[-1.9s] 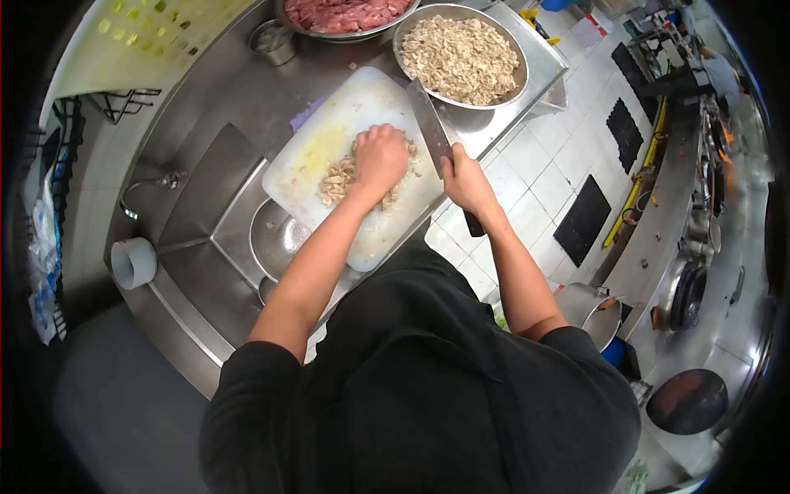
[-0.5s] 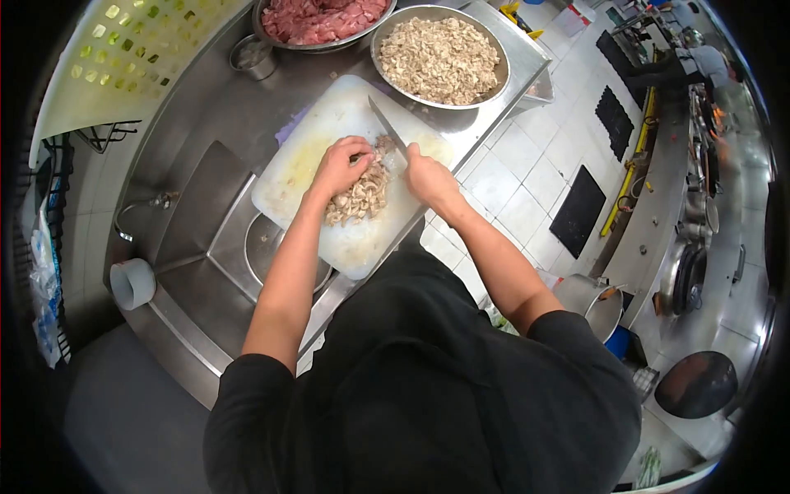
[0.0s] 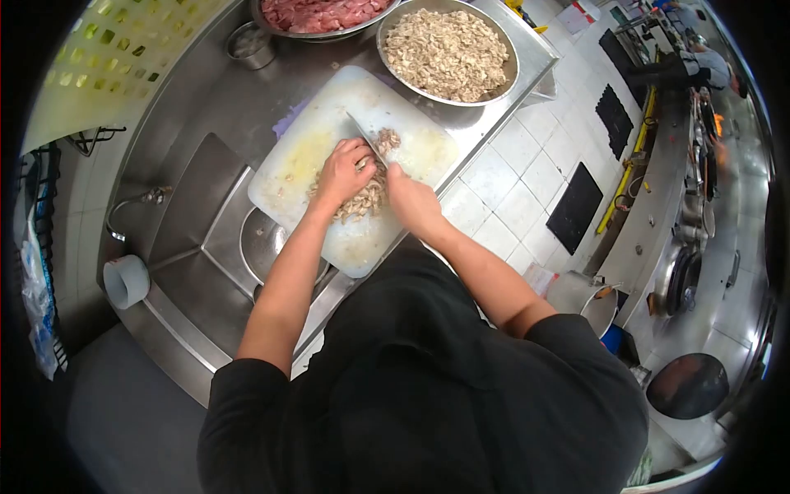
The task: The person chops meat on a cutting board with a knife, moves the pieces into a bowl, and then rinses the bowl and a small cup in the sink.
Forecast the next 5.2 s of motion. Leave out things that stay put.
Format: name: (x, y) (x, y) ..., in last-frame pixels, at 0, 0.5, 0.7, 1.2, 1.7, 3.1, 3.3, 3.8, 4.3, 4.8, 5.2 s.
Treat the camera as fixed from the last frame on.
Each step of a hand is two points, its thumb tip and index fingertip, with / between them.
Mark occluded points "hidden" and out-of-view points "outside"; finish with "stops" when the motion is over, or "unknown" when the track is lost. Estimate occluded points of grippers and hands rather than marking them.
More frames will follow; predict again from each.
kitchen knife with black handle: (372, 144) (371, 147) (371, 135) (386, 141) (368, 141) (390, 148) (390, 149) (371, 142) (379, 127) (425, 135) (393, 156)
pile of cooked meat pieces: (365, 195) (368, 192) (368, 191) (371, 192) (370, 193) (375, 175) (377, 184) (375, 191) (372, 201) (368, 195) (367, 193)
left hand: (373, 162)/(371, 154) (368, 164)/(368, 154) (368, 160)/(368, 149) (370, 164)/(369, 157) (370, 165)/(369, 157) (380, 187)/(367, 150) (379, 175)/(374, 151) (375, 175)/(376, 168) (376, 177)/(376, 168) (391, 167)/(394, 157) (368, 165)/(369, 156)
right hand: (398, 187)/(399, 179) (399, 188)/(398, 179) (402, 176)/(402, 165) (412, 179)/(412, 172) (398, 177)/(398, 168) (411, 191)/(414, 180) (410, 193)/(413, 180) (399, 181)/(397, 170) (399, 161)/(404, 150) (435, 165)/(445, 161) (413, 199)/(418, 188)

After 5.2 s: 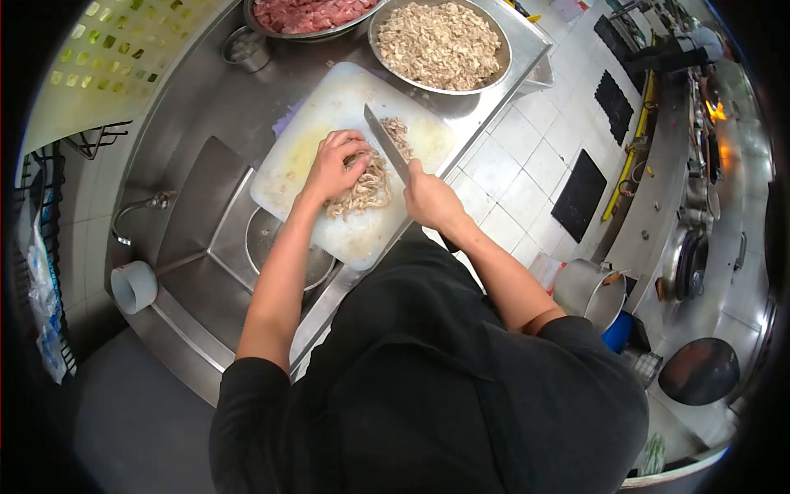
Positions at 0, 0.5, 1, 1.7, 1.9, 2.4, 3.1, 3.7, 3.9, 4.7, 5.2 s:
kitchen knife with black handle: (390, 147) (388, 156) (382, 155) (373, 153) (371, 136) (371, 155) (378, 138) (363, 138) (350, 136) (363, 150) (346, 143)
pile of cooked meat pieces: (367, 185) (374, 175) (375, 173) (378, 151) (383, 141) (384, 148) (366, 185) (368, 179) (368, 177) (368, 174) (372, 148)
left hand: (367, 158)/(367, 148) (386, 188)/(373, 154) (373, 188)/(377, 168) (372, 188)/(374, 169) (371, 187)/(374, 167) (370, 188)/(371, 167) (362, 157)/(361, 148) (359, 159)/(358, 151) (359, 162)/(359, 154) (359, 166)/(358, 157) (359, 167)/(357, 162)
right hand: (412, 189)/(417, 178) (410, 196)/(414, 185) (406, 197)/(410, 184) (393, 200)/(395, 189) (390, 170)/(394, 159) (388, 204)/(392, 194) (406, 180)/(408, 168) (399, 169)/(397, 163) (387, 174)/(385, 165) (401, 178)/(399, 169) (384, 175)/(383, 164)

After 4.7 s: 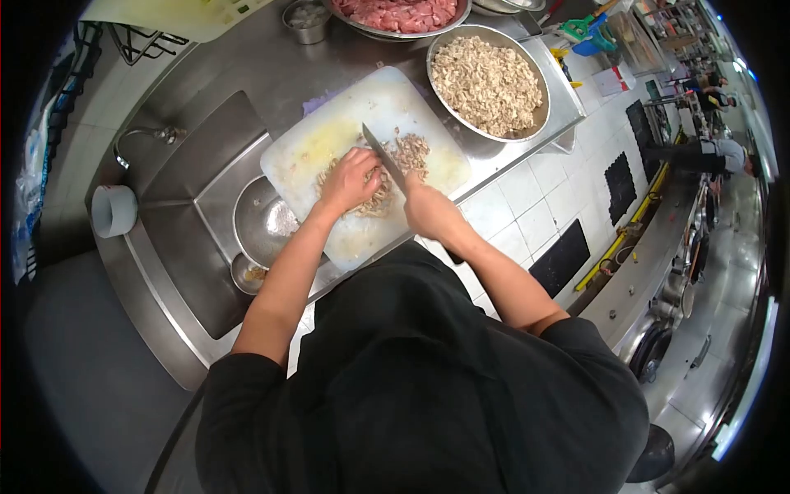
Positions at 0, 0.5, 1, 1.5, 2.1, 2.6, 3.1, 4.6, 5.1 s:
kitchen knife with black handle: (386, 159) (371, 146) (406, 153) (393, 138) (394, 164) (382, 157) (399, 149) (385, 145) (387, 168)
pile of cooked meat pieces: (383, 183) (395, 160) (368, 180) (380, 178) (387, 178) (391, 164) (385, 169) (381, 176) (393, 161)
left hand: (377, 173)/(378, 164) (376, 174)/(376, 168) (364, 130)/(360, 124) (386, 193)/(379, 162) (382, 186)/(382, 165) (376, 186)/(378, 176) (376, 183)/(377, 172) (374, 169)/(373, 161) (374, 178)/(374, 170)
right hand: (414, 198)/(413, 189) (396, 189)/(398, 179) (428, 194)/(431, 184) (411, 176)/(415, 167) (414, 211)/(417, 199) (401, 200)/(407, 190) (415, 190)/(421, 177) (408, 189)/(409, 182) (402, 224)/(404, 215)

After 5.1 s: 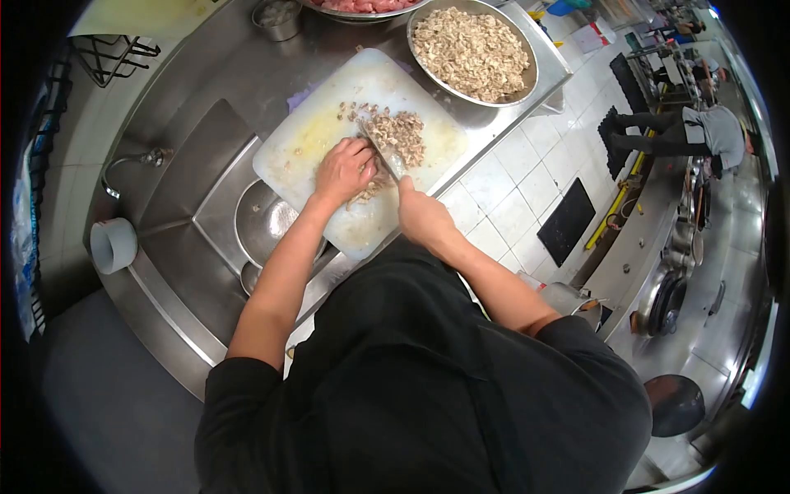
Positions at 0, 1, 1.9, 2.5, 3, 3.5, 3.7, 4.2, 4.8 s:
kitchen knife with black handle: (384, 149) (386, 139) (365, 126) (376, 137) (383, 145) (372, 134) (371, 152) (374, 153) (372, 141)
pile of cooked meat pieces: (389, 142) (388, 147) (387, 136) (394, 138) (387, 148) (383, 142) (382, 144) (381, 145) (374, 150)
left hand: (372, 162)/(371, 153) (373, 167)/(375, 156) (372, 163)/(372, 154) (373, 163)/(371, 155) (366, 161)/(366, 152) (363, 160)/(362, 152) (361, 160)/(361, 153) (358, 163)/(358, 155) (351, 162)/(351, 154)
right hand: (409, 204)/(409, 195) (418, 180)/(418, 170) (391, 172)/(392, 161) (395, 170)/(400, 162) (412, 190)/(412, 177) (404, 172)/(404, 160) (401, 196)/(402, 185) (408, 189)/(408, 179) (403, 175)/(404, 164)

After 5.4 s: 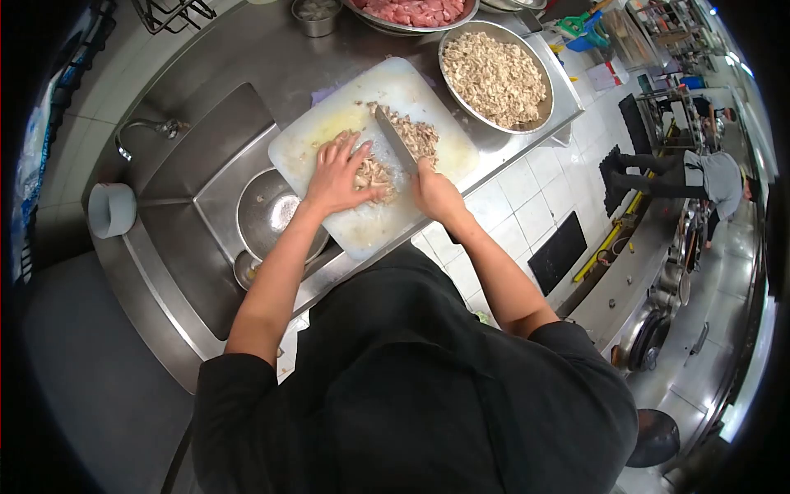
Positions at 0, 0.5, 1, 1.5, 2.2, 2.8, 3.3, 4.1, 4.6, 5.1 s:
kitchen knife with black handle: (397, 143) (402, 152) (384, 147) (377, 137) (377, 145) (380, 159) (373, 154) (401, 150) (391, 149) (359, 134)
pile of cooked meat pieces: (381, 161) (394, 154) (400, 147) (401, 144) (400, 149) (397, 150) (396, 149) (393, 159) (386, 156) (395, 143)
left hand: (380, 183)/(368, 146) (392, 187)/(378, 146) (380, 178)/(385, 167) (375, 176)/(380, 166) (373, 172)/(376, 163) (371, 168)/(370, 156) (369, 168)/(370, 159) (387, 190)/(386, 177) (363, 165)/(361, 157) (362, 168)/(363, 161)
right hand: (417, 182)/(423, 172) (420, 198)/(426, 188) (408, 193)/(412, 188) (403, 173)/(405, 169) (399, 185)/(400, 180) (406, 195)/(410, 189) (394, 196)/(399, 190) (417, 180)/(423, 176) (410, 190)/(415, 182) (387, 174)/(390, 170)

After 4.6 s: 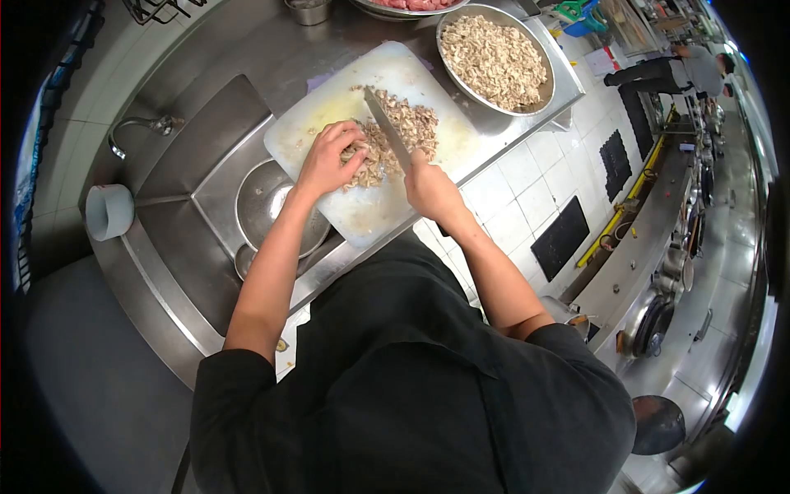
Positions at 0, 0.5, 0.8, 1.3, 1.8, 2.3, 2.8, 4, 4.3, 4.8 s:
kitchen knife with black handle: (391, 133) (358, 120) (357, 126) (371, 139) (362, 123) (360, 126) (355, 129) (351, 129) (352, 130) (359, 156)
pile of cooked meat pieces: (386, 141) (395, 128) (393, 130) (393, 132) (396, 130) (396, 128) (394, 128) (392, 133) stops
left hand: (363, 151)/(360, 142) (362, 154)/(363, 147) (362, 158)/(362, 150) (364, 156)/(363, 147) (361, 154)/(360, 145) (362, 163)/(361, 152) (360, 163)/(362, 152) (359, 164)/(359, 157) (358, 165)/(357, 158) (351, 169)/(352, 159)
right hand: (412, 175)/(416, 167) (388, 160)/(390, 155) (387, 176)/(390, 169) (409, 185)/(408, 179) (392, 161)/(395, 157) (394, 166)/(394, 155) (390, 167)/(387, 156) (377, 172)/(379, 163) (371, 173)/(378, 169) (391, 195)/(392, 186)

